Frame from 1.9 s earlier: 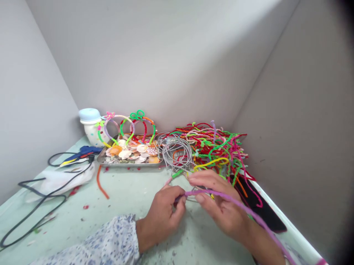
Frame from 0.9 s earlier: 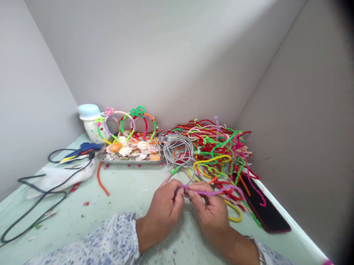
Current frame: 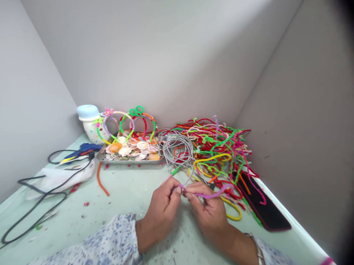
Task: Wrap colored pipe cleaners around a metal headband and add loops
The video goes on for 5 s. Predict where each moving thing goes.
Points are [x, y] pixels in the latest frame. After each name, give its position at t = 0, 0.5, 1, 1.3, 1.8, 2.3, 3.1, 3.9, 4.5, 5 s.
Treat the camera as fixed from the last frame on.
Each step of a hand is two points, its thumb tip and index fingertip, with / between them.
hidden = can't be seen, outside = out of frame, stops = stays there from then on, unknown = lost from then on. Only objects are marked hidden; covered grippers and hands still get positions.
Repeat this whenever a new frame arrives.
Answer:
purple pipe cleaner: [212, 196] [209, 194] [212, 200] [214, 200] [214, 198] [214, 198] [215, 198] stops
left hand: [180, 188]/[181, 196] [180, 185]/[180, 196] [183, 190]/[185, 203] [182, 190]/[184, 203] [182, 191]/[185, 203] [182, 189]/[184, 203] [180, 189]/[182, 194] [182, 190]/[181, 200] [183, 189]/[183, 199] [184, 190]/[182, 204]
right hand: [189, 195]/[185, 193] [189, 195]/[186, 191] [188, 192]/[185, 203] [187, 191]/[187, 202] [186, 192]/[188, 203] [185, 191]/[187, 202] [186, 189]/[186, 195] [186, 193]/[186, 201] stops

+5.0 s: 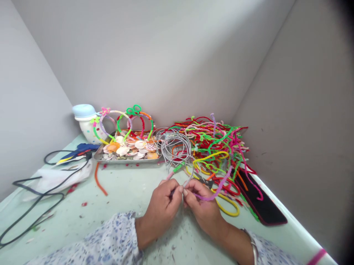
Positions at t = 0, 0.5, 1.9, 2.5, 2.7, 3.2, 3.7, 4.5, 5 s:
purple pipe cleaner: [214, 197] [213, 196] [210, 187] [213, 193] [214, 192] [214, 194] [216, 199] [209, 187] [216, 189]
partly wrapped metal headband: [180, 180] [180, 180] [179, 178] [180, 180] [180, 180] [184, 183] [186, 186] [187, 182] [188, 181]
left hand: [182, 188]/[180, 201] [181, 188]/[181, 200] [175, 181]/[179, 189] [183, 191]/[186, 200] [182, 189]/[185, 204] [180, 189]/[184, 207] [179, 188]/[180, 210] [181, 187]/[185, 205] [181, 189]/[183, 192]
right hand: [183, 189]/[184, 195] [184, 190]/[185, 197] [190, 181]/[191, 190] [185, 187]/[186, 193] [185, 188]/[185, 192] [183, 191]/[183, 197] [183, 192]/[183, 198] [184, 188]/[180, 190] [186, 186]/[185, 193]

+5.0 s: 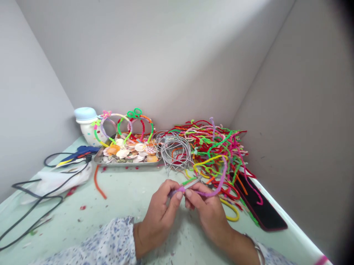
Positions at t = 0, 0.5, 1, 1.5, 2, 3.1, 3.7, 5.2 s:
purple pipe cleaner: [216, 193] [204, 189] [187, 184] [189, 194] [195, 188] [184, 196] [195, 162] [211, 159]
partly wrapped metal headband: [188, 185] [184, 190] [177, 191] [178, 191] [178, 194] [181, 197] [182, 200] [185, 195]
left hand: [181, 193]/[183, 196] [177, 187]/[179, 197] [162, 170]/[160, 183] [172, 182]/[171, 197] [175, 186]/[173, 200] [182, 195]/[178, 209] [182, 195]/[179, 210] [189, 203]/[186, 216]
right hand: [186, 190]/[185, 197] [187, 190]/[186, 189] [195, 180]/[195, 181] [191, 179]/[180, 191] [185, 181]/[177, 188] [191, 197]/[183, 198] [196, 204]/[184, 201] [190, 193]/[194, 200]

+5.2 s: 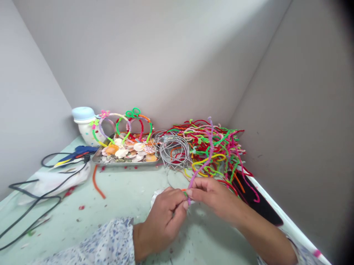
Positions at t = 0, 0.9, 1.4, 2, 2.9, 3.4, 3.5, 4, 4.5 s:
purple pipe cleaner: [209, 158] [211, 162] [227, 172] [237, 206] [216, 215] [206, 222] stops
left hand: [187, 201]/[184, 214] [185, 197]/[177, 210] [184, 192]/[177, 207] unknown
right hand: [188, 191]/[192, 199] [187, 187]/[189, 195] [188, 187]/[188, 192] [188, 192]/[185, 194] [188, 195]/[182, 193] [189, 195]/[181, 193] [190, 195]/[181, 193] [188, 195]/[180, 192] [188, 195]/[182, 191]

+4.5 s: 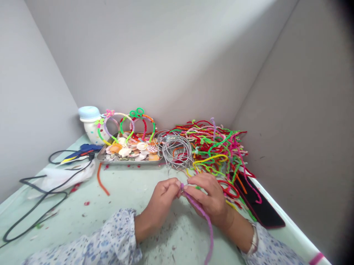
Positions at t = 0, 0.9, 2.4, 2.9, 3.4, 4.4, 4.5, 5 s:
purple pipe cleaner: [208, 219] [215, 220] [209, 209] [210, 211] [212, 216] [209, 218] [207, 218] [202, 219]
partly wrapped metal headband: [190, 188] [191, 189] [186, 196] [185, 210] [186, 220] [182, 224] [181, 225] [177, 235]
right hand: [190, 193]/[185, 189] [192, 194]/[186, 193] [188, 182]/[185, 181] [190, 182]/[185, 183] [190, 183]/[185, 183] [189, 183]/[183, 181] [189, 183]/[181, 183] [187, 187]/[181, 187]

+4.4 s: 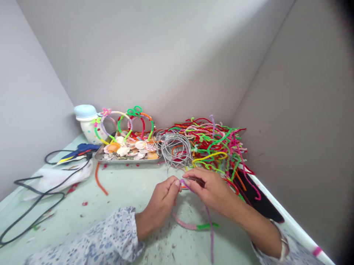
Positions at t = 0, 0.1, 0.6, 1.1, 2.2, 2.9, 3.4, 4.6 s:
purple pipe cleaner: [209, 216] [207, 216] [202, 217] [200, 219] [199, 220] [198, 205] [201, 206] [205, 216]
partly wrapped metal headband: [182, 223] [180, 224] [177, 234] [176, 239] [175, 237] [170, 225] [170, 227] [170, 232]
left hand: [179, 181]/[180, 194] [178, 181]/[178, 194] [178, 182]/[179, 196] [180, 184]/[180, 198] [180, 184]/[179, 197] [175, 176]/[173, 189] [178, 176]/[175, 188] [180, 181]/[179, 188]
right hand: [189, 181]/[182, 179] [188, 182]/[180, 182] [186, 185]/[180, 186] [185, 188]/[181, 190] [188, 188]/[186, 192] [187, 175]/[182, 178] [184, 185]/[178, 178] [187, 186]/[182, 185]

